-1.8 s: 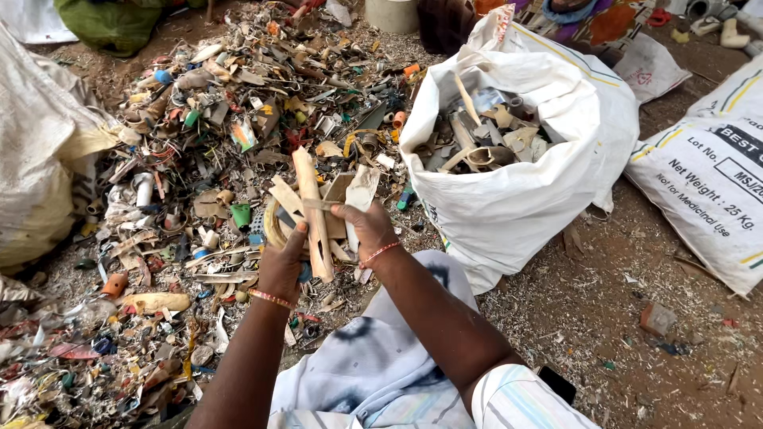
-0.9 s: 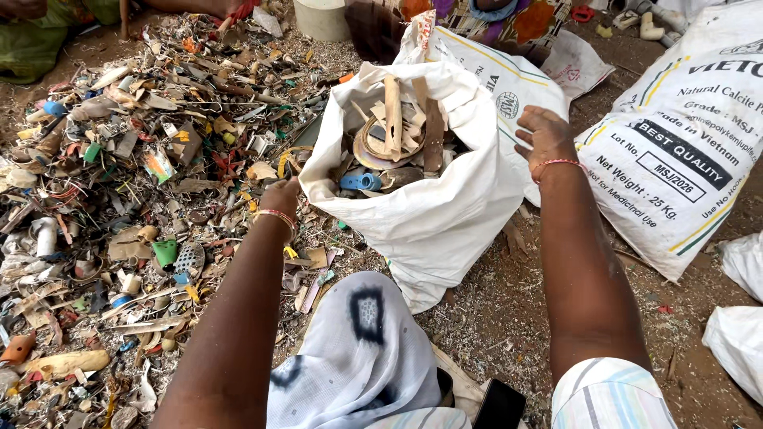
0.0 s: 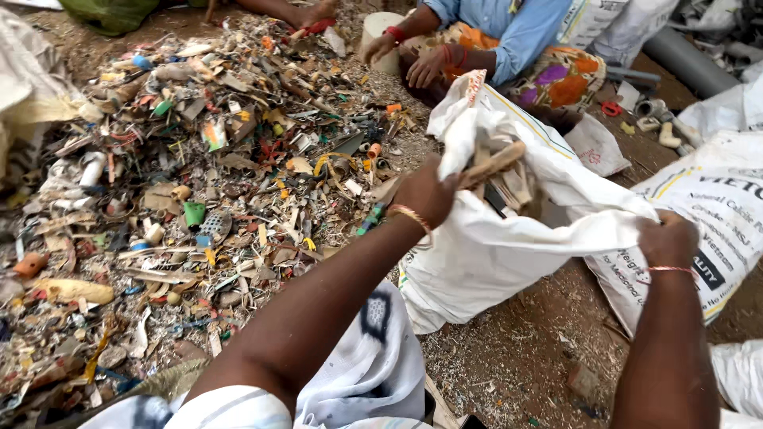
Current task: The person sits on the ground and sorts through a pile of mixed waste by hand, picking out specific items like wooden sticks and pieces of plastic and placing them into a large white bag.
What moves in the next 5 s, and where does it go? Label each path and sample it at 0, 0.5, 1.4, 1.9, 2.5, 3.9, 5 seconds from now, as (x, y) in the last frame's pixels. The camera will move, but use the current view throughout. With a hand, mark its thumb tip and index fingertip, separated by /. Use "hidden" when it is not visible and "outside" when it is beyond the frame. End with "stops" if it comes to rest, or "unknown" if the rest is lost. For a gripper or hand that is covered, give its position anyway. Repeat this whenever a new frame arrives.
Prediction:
large white woven sack: (507, 220) (532, 240) (523, 201) (537, 198) (537, 200) (534, 219) (534, 219)
left hand: (456, 176)/(439, 164) (493, 204)/(470, 181) (456, 219)/(437, 187) (445, 203)/(464, 192) (416, 198)/(401, 158) (224, 283)/(214, 272) (210, 304)/(185, 291)
right hand: (630, 220)/(645, 218) (705, 273)/(729, 266) (577, 77)/(582, 75) (522, 274)/(524, 236) (525, 281)/(535, 232) (294, 238)/(312, 218) (308, 226)/(325, 198)

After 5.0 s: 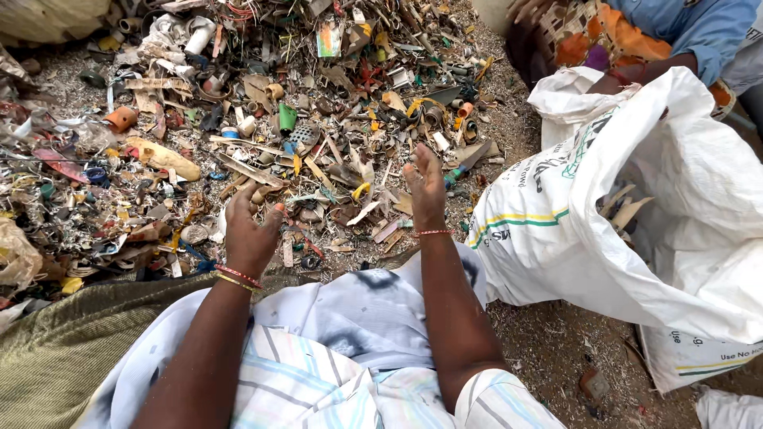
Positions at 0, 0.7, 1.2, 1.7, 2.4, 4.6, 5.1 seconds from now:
left hand: (280, 208)/(254, 187) (294, 206)/(274, 188) (291, 201)/(268, 180) (297, 208)/(274, 189) (307, 216)/(289, 194) unknown
right hand: (404, 164)/(421, 141) (366, 184)/(373, 167) (308, 177)/(318, 137) (343, 128)/(340, 108) (375, 186)/(369, 182) (368, 176)/(376, 175) (349, 193)/(362, 194)

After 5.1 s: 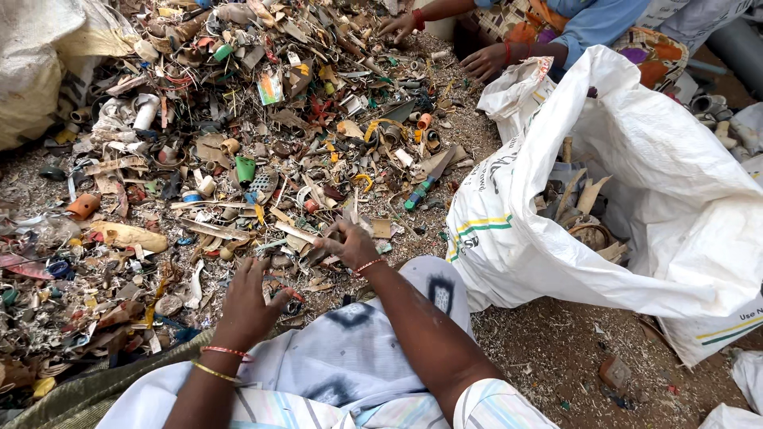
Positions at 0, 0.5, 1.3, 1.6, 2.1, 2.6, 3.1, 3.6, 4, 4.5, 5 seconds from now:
small flat grey plastic piece: hidden hidden (258, 263) (253, 261) (253, 266) (255, 265) (252, 268) (251, 268) (238, 266) stops
off-white plastic strip: hidden hidden hidden hidden hidden hidden hidden (288, 282) (265, 299) stops
tangle of clear and red plastic scraps: hidden hidden hidden hidden hidden hidden hidden hidden hidden (355, 197) (384, 185)
thin pinkish-white stick: hidden hidden hidden hidden hidden hidden hidden hidden hidden (296, 201) (364, 256)
left hand: (284, 290)/(257, 257) (291, 291)/(279, 268) (272, 271)/(258, 270) (268, 266)/(263, 261) (271, 267)/(265, 263) (270, 270)/(261, 260) (266, 274)/(259, 264) (267, 265)/(274, 269) (250, 266)/(257, 267) stops
right hand: (314, 243)/(331, 238) (293, 293)/(278, 279) (397, 94)/(400, 61) (358, 206)/(358, 196) (325, 259)/(308, 230) (369, 234)/(362, 221) (346, 230)/(337, 209) (284, 273)/(289, 275) (338, 268)/(342, 237) (353, 204)/(351, 202) (381, 189)/(378, 183)

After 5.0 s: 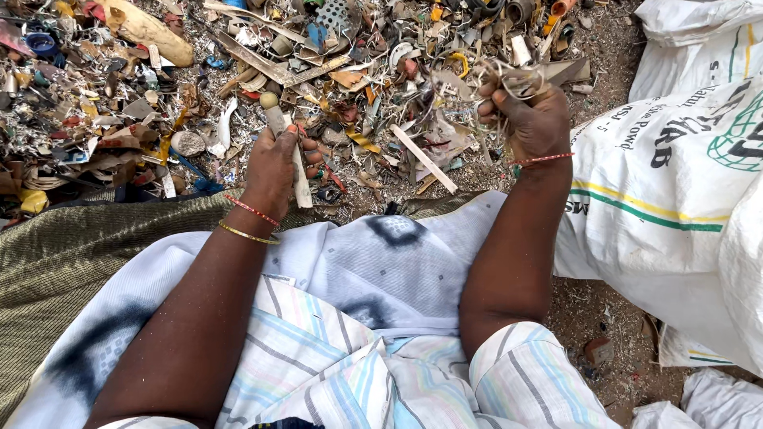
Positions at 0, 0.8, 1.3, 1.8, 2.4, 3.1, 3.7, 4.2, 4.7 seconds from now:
tangle of clear and red plastic scraps: (507, 83) (437, 120) (397, 159) (379, 142) (423, 99) (434, 95) (366, 92) (430, 81) (402, 87)
right hand: (500, 87)/(498, 77) (433, 151)/(438, 127) (417, 170)/(410, 153) (388, 148)/(387, 133) (411, 127)/(426, 117) (433, 114)/(444, 108) (370, 125)/(369, 76) (414, 102)/(418, 77) (402, 115)/(399, 87)

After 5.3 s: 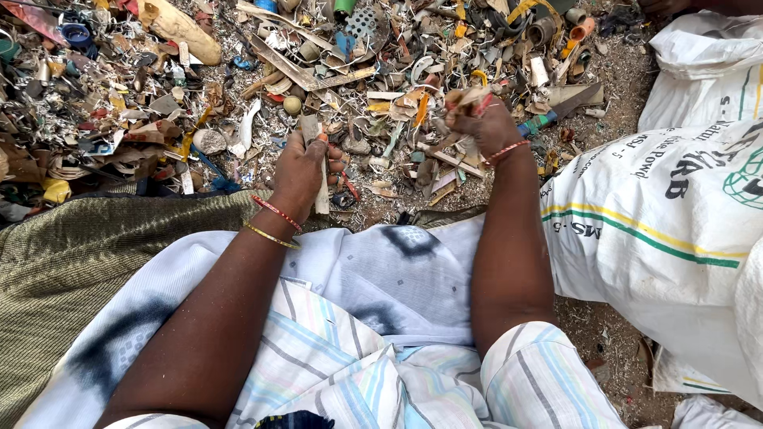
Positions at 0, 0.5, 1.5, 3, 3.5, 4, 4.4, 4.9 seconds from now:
small flat grey plastic piece: (309, 127) (310, 130) (309, 130) (301, 96) (298, 124) (307, 118) (309, 121) (317, 130)
off-white plastic strip: (322, 184) (322, 185) (321, 185) hidden (318, 179) (323, 165) (323, 168) (328, 180)
green plastic piece: (345, 6) (345, 6) (345, 6) (345, 6) (345, 6) outside (392, 22) (381, 123)
tangle of clear and red plastic scraps: (471, 100) (443, 98) (453, 107) hidden hidden hidden hidden hidden
left hand: (323, 139)/(325, 140) (322, 139)/(326, 140) (323, 138)/(325, 140) (311, 112)/(308, 111) (318, 132)/(317, 133) (325, 128)/(325, 130) (327, 130)/(326, 133) (334, 141)/(330, 141)
right hand: (451, 124)/(451, 109) (429, 117)/(446, 114) (441, 125)/(439, 104) (414, 78)/(416, 58) (366, 57)/(369, 32) outside (360, 27)/(385, 13) (365, 151)/(371, 111)

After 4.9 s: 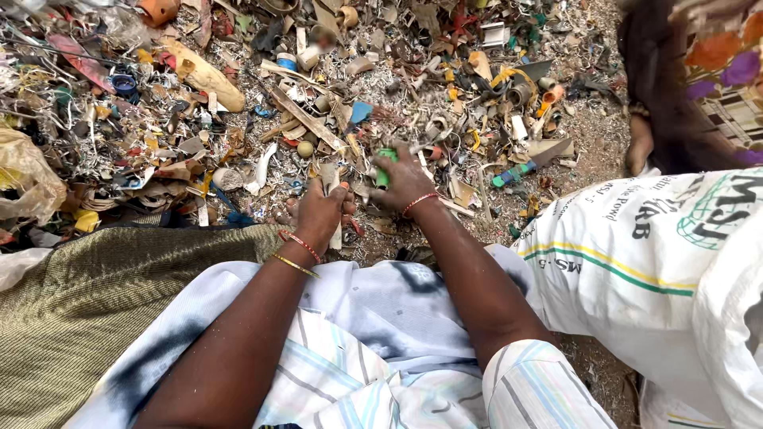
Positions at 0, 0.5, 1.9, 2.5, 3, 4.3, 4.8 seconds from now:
small flat grey plastic piece: (328, 174) (332, 178) (319, 170) (315, 168) (324, 169) (319, 165) (316, 160)
green plastic piece: (384, 168) (426, 164) (406, 164) (406, 164) (411, 163) (342, 161) (346, 157)
round grey perforated drain cover: hidden (404, 179) (367, 199) (364, 200) (371, 203) (365, 195) (371, 189)
small pale teal cap: hidden hidden (423, 233) (392, 176) hidden hidden hidden
short white pipe piece: hidden hidden hidden hidden hidden (416, 169) (373, 189)
left hand: (343, 184)/(339, 185) (347, 190)/(344, 188) (343, 191)/(340, 176) (348, 186)/(335, 174) (364, 190)/(344, 173) (359, 186)/(335, 161) (358, 185)/(334, 155)
right hand: (371, 194)/(377, 158) (447, 149)/(446, 149) (416, 229)/(423, 225) (388, 196)/(397, 168) (402, 181)/(401, 154) (405, 182)/(402, 161) (432, 159)/(431, 152)

